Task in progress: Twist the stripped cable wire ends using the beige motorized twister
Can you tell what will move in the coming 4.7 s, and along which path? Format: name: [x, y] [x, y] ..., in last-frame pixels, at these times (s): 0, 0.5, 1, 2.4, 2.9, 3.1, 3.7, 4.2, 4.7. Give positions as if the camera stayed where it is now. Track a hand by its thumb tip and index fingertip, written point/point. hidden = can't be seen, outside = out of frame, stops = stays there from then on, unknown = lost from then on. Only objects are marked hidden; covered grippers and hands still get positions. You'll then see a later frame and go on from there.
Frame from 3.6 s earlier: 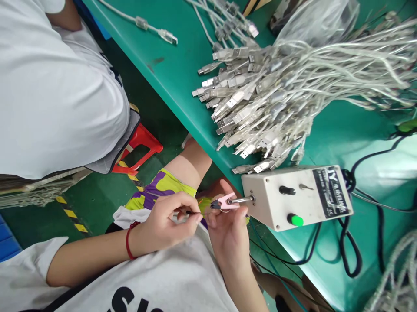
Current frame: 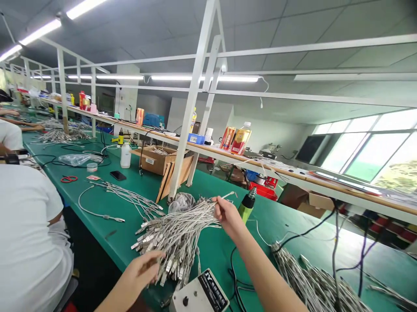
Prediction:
silver USB cable with stripped wire ends: hidden hidden hidden outside [394, 257] [335, 289] outside outside outside
left hand: [159, 267]/[166, 260] [165, 248]/[174, 243] [204, 256]/[200, 250] [201, 249]/[197, 244] [214, 248]/[213, 237] [256, 307]/[259, 253] outside outside outside
right hand: [215, 191]/[211, 201] [238, 253]/[239, 252] outside outside outside unknown

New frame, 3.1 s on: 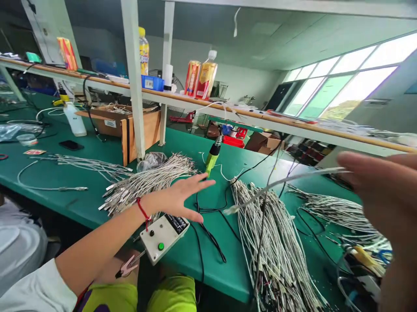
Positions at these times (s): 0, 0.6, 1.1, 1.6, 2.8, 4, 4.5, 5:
silver USB cable with stripped wire ends: [261, 197] [104, 301] [85, 289] [92, 301] [91, 293] [93, 299] [84, 299] [96, 304]
left hand: [202, 223]/[211, 187] outside [97, 281]/[91, 294] [104, 293]/[97, 305] [108, 279]/[104, 282] [110, 282]/[107, 290] [99, 285]/[93, 293] [105, 301]/[102, 299]

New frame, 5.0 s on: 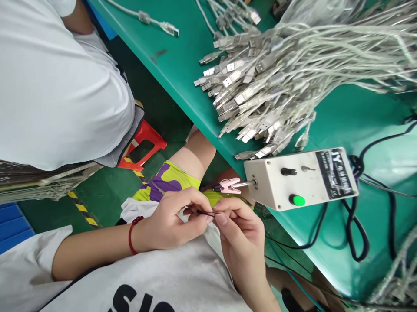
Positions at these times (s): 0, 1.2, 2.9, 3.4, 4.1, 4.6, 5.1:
silver USB cable with stripped wire ends: [201, 212] [192, 193] [189, 199] [202, 213] [197, 205] [190, 193] [191, 192]
left hand: [209, 215]/[209, 215] [206, 195]/[203, 194] [201, 200]/[198, 200] [207, 215]/[209, 216] [202, 208]/[203, 208] [204, 192]/[198, 190] [207, 193]/[200, 192]
right hand: [217, 209]/[212, 209] [239, 180]/[219, 178] [242, 219]/[237, 207] [215, 206]/[209, 210] [221, 189]/[207, 203] [245, 179]/[220, 181] [242, 180]/[226, 176]

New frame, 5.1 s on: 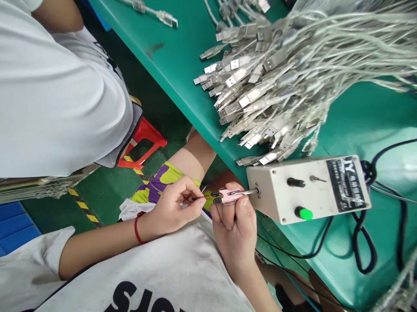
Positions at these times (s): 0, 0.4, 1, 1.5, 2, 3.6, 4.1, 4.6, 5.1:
silver USB cable with stripped wire ends: [189, 200] [191, 200] [191, 200] [189, 210] [200, 225] [188, 202] [213, 239] [238, 278] [221, 246]
left hand: [205, 201]/[199, 200] [209, 200]/[201, 201] [208, 200]/[201, 201] [202, 212]/[197, 212] [207, 228]/[205, 234] [202, 200]/[196, 203] [222, 256]/[219, 248] [243, 301]/[240, 295] [233, 258]/[226, 255]
right hand: [243, 190]/[226, 185] [243, 190]/[226, 184] [339, 246]/[305, 204] [219, 219]/[213, 212] [208, 213]/[206, 215] [309, 226]/[301, 201] [219, 244]/[202, 214] [245, 294]/[227, 259] [248, 241]/[210, 224]

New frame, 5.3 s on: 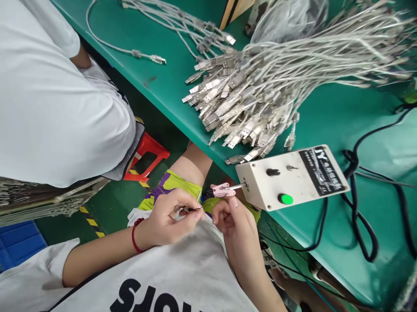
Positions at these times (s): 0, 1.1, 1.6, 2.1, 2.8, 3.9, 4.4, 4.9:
silver USB cable with stripped wire ends: [189, 211] [189, 198] [187, 199] [182, 210] [205, 233] [208, 232] outside [350, 34]
left hand: [200, 213]/[197, 211] [203, 199]/[200, 199] [203, 201]/[200, 200] [192, 214]/[189, 210] [203, 245]/[210, 247] [206, 235]/[199, 229] [194, 211]/[188, 206] [226, 87]/[233, 87]
right hand: [228, 192]/[211, 210] [227, 184]/[216, 181] unknown

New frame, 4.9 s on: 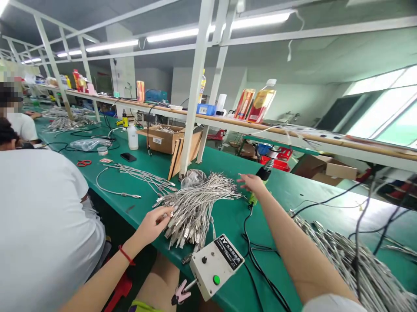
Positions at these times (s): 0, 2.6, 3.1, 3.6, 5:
silver USB cable with stripped wire ends: hidden hidden hidden outside [164, 306]
left hand: [170, 215]/[175, 212] [214, 207]/[210, 190] unknown

